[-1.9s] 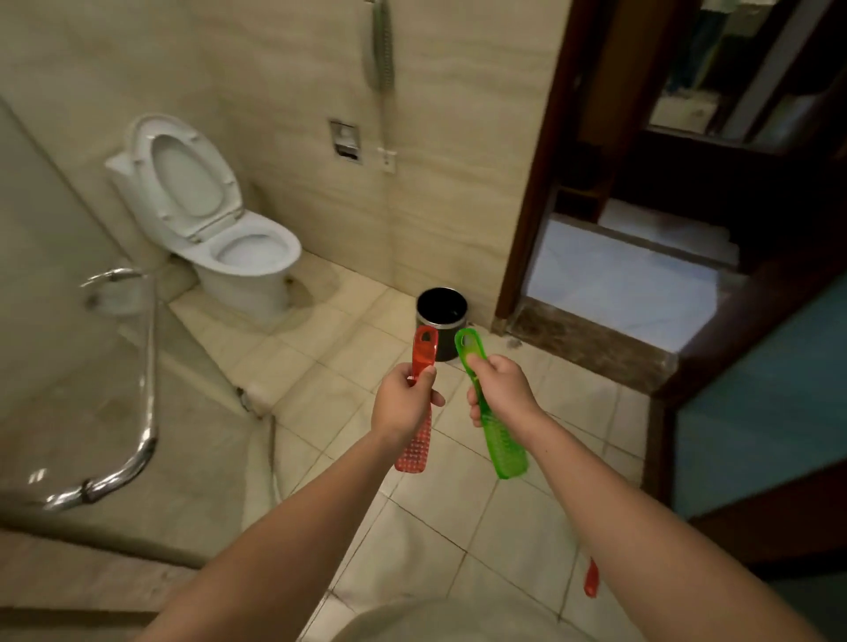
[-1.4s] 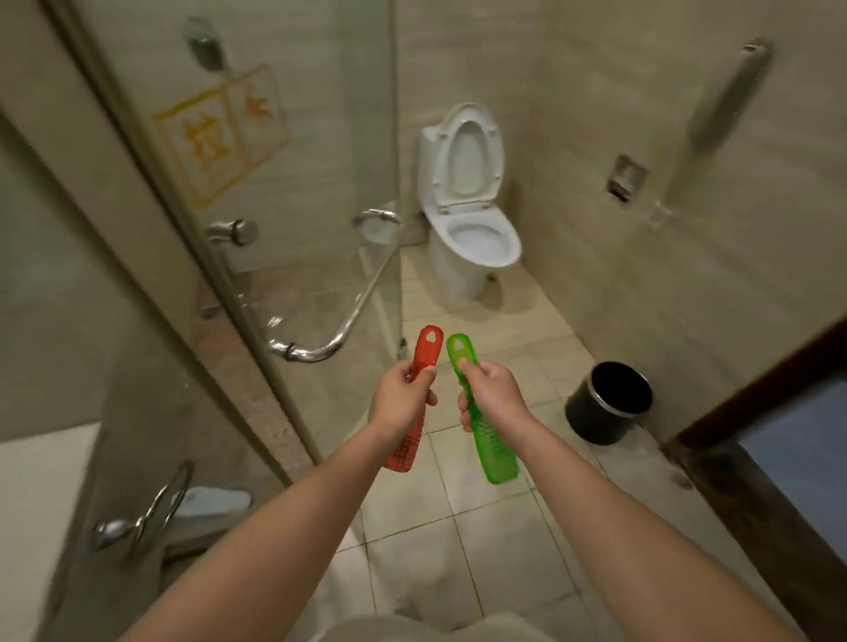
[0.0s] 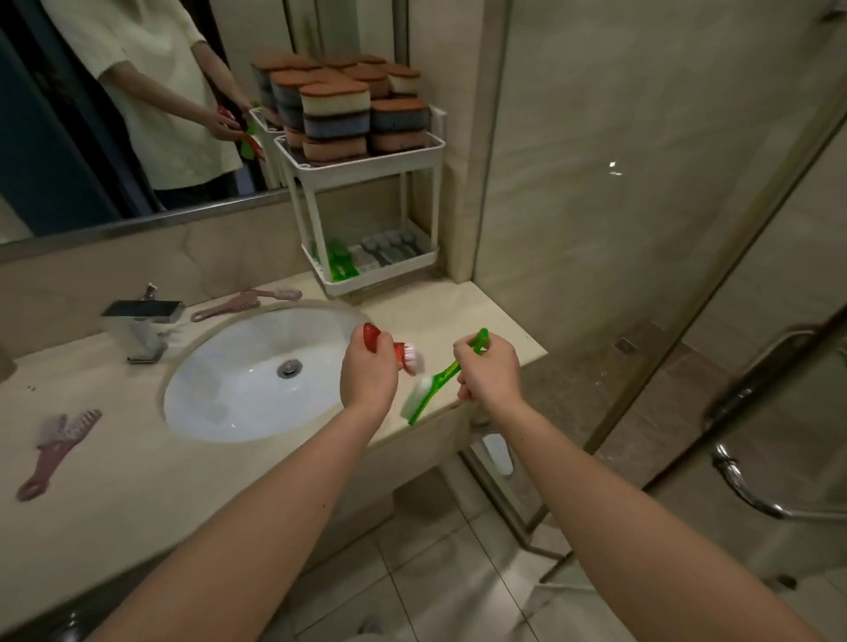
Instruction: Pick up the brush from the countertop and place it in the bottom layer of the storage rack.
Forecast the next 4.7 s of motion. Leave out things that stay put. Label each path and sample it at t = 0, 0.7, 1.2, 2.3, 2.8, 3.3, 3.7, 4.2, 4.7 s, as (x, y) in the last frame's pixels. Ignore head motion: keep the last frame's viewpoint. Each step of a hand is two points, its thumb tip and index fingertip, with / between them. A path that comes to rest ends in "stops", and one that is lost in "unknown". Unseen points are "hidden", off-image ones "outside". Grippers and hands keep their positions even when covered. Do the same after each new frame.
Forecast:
red scrub brush: (393, 351) (327, 278) (348, 244) (348, 238) (368, 230) (353, 242) (332, 258) (332, 257) (333, 248)
bright green scrub brush: (446, 376) (374, 271) (368, 224) (365, 236) (367, 232) hidden hidden hidden hidden
left hand: (381, 332)/(385, 335) (316, 282)/(323, 277) (357, 260)/(354, 249) (353, 258)/(345, 247) (350, 217)/(361, 225) (349, 258)/(347, 252) (328, 275)/(338, 272) (324, 278)/(332, 277) (290, 324)/(298, 314)
right hand: (465, 344)/(461, 355) (404, 275)/(393, 279) (386, 234)/(375, 234) (364, 257)/(362, 258) (381, 240)/(373, 236) (360, 245)/(359, 249) (338, 263)/(339, 265) (340, 264)/(338, 262) (314, 288)/(307, 285)

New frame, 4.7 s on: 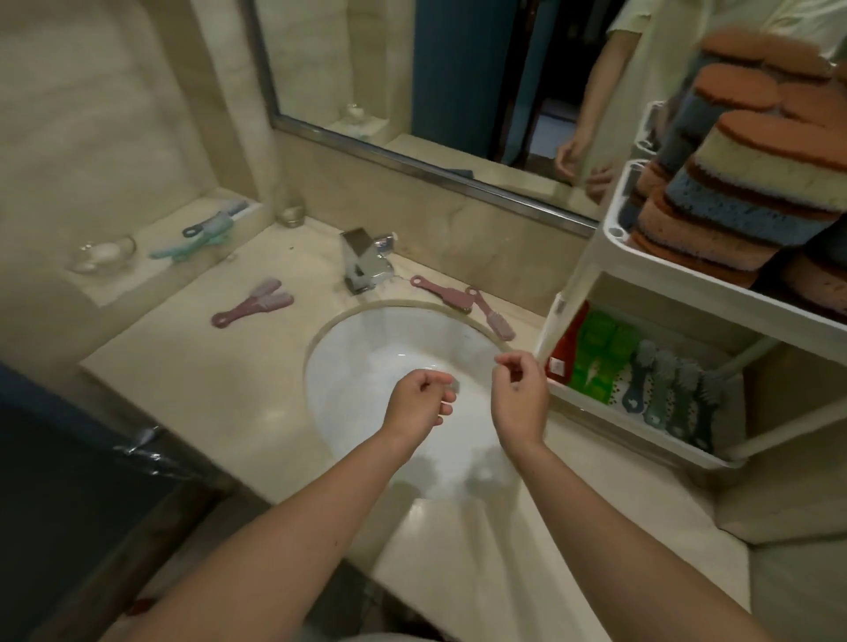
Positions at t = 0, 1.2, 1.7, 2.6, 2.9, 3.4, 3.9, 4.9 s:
red scrub brush: hidden (138, 614) (138, 614) (147, 606) (153, 605) outside outside outside
left hand: (433, 385)/(452, 382) outside outside (144, 633)/(137, 626) (154, 628)/(149, 621) outside/(113, 637) outside outside
right hand: (500, 368)/(494, 360) outside outside/(38, 628) (162, 614)/(168, 592) (171, 607)/(178, 588) (147, 638)/(138, 632) outside outside

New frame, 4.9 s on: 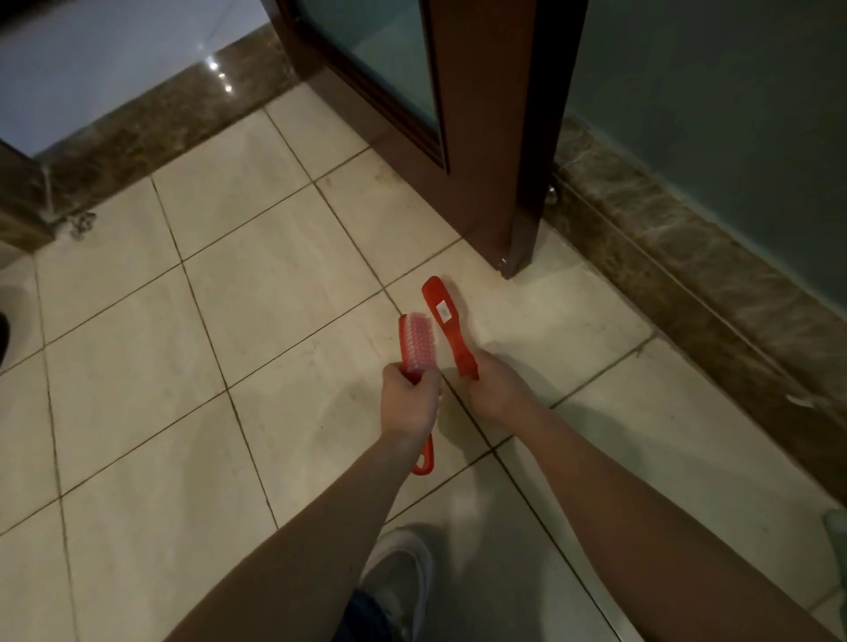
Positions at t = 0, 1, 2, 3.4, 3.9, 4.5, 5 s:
red scrub brush: (420, 392) (724, 539) outside hidden hidden hidden hidden
red scrub brush: (451, 328) (780, 526) outside hidden hidden hidden hidden
mint green brush: (838, 543) (832, 554) outside hidden hidden hidden hidden
left hand: (432, 367)/(419, 366) (748, 568)/(769, 551) outside unknown
right hand: (462, 373)/(458, 362) (830, 595)/(824, 583) outside unknown

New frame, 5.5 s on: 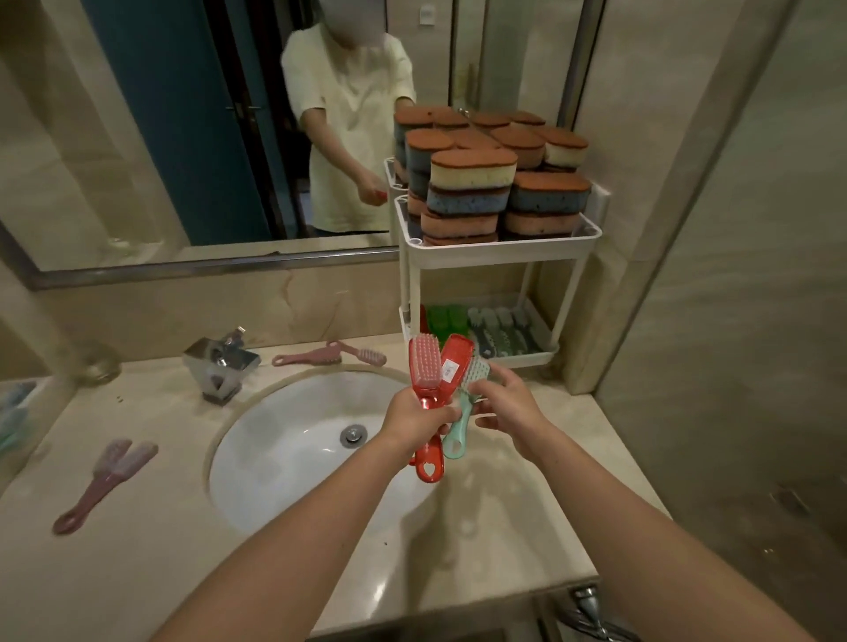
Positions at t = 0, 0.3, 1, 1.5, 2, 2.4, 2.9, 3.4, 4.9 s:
red scrub brush: (427, 406) (454, 384) (453, 341) (446, 350) (453, 349) (448, 339) (440, 346) (432, 349) (440, 339)
red scrub brush: (446, 379) (473, 356) (471, 305) (462, 315) (475, 326) (481, 332) (466, 318) (453, 347) (469, 336)
mint green brush: (464, 404) (488, 380) (496, 296) (484, 327) hidden hidden hidden hidden hidden
left hand: (461, 403)/(449, 393) (483, 381)/(476, 367) (475, 327)/(468, 323) (466, 328)/(459, 327) (479, 330)/(470, 343) (455, 305)/(455, 315) (449, 321)/(449, 323) (443, 320)/(444, 326) (463, 345)/(459, 340)
right hand: (468, 385)/(470, 365) (499, 355)/(492, 362) (497, 302)/(506, 290) (486, 350)/(484, 337) (472, 335)/(465, 304) (494, 336)/(498, 326) (471, 315)/(465, 336) (453, 339)/(457, 351) (474, 334)/(471, 335)

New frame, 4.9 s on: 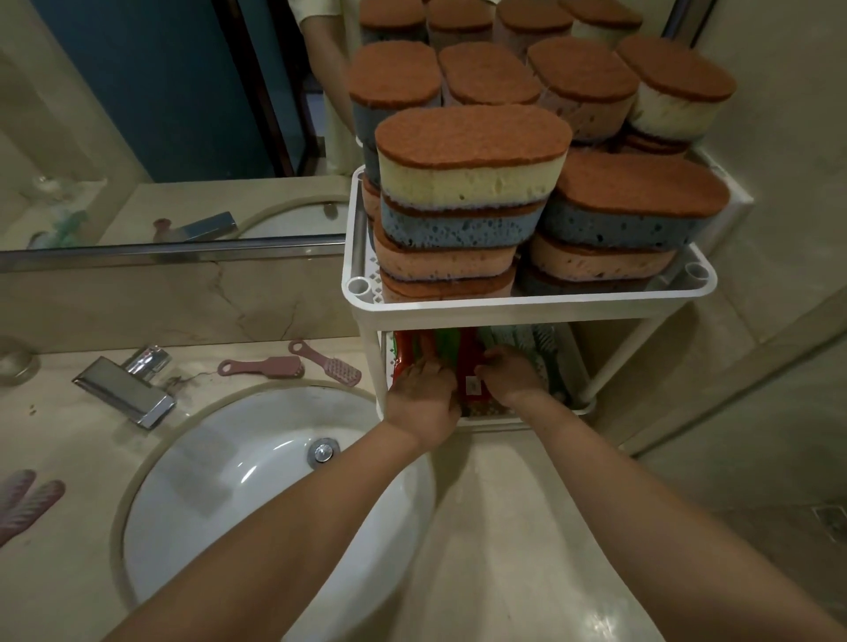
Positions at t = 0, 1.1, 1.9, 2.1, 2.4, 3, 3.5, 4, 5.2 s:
red scrub brush: (471, 367) (457, 357) stops
dusty pink brush: (262, 367) (262, 367) (262, 367) (261, 366) (267, 370) (289, 404) (400, 462) (498, 414) (502, 374)
dusty pink brush: (326, 361) (326, 361) (326, 361) (324, 360) (326, 363) (321, 398) (431, 472) (528, 437) (514, 369)
left hand: (456, 394)/(453, 380) (355, 466)/(377, 446) (262, 385)/(273, 355) (266, 378)/(277, 346) (272, 371)/(284, 352) (286, 382)/(295, 381) (402, 451)/(413, 472) (508, 412)/(515, 427) (496, 379)/(514, 368)
right hand: (477, 366)/(475, 361) (395, 468)/(376, 472) (321, 379)/(332, 352) (330, 381)/(338, 360) (331, 378)/(339, 368) (316, 432)/(309, 414) (424, 532)/(424, 507) (543, 437)/(522, 451) (525, 354)/(520, 352)

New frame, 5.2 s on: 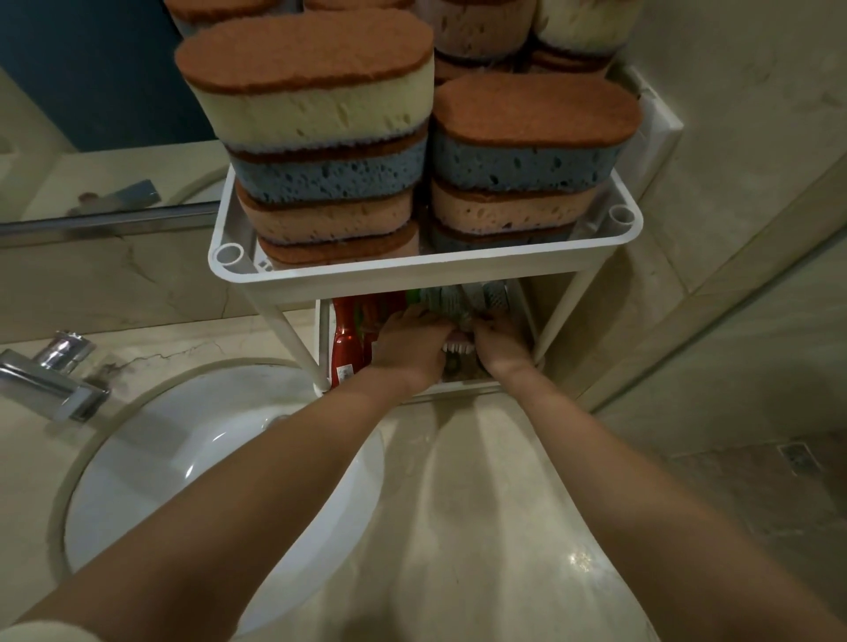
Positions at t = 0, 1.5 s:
left hand: (440, 346)/(460, 333) (458, 353)/(484, 314)
right hand: (473, 318)/(469, 316) (486, 337)/(480, 328)

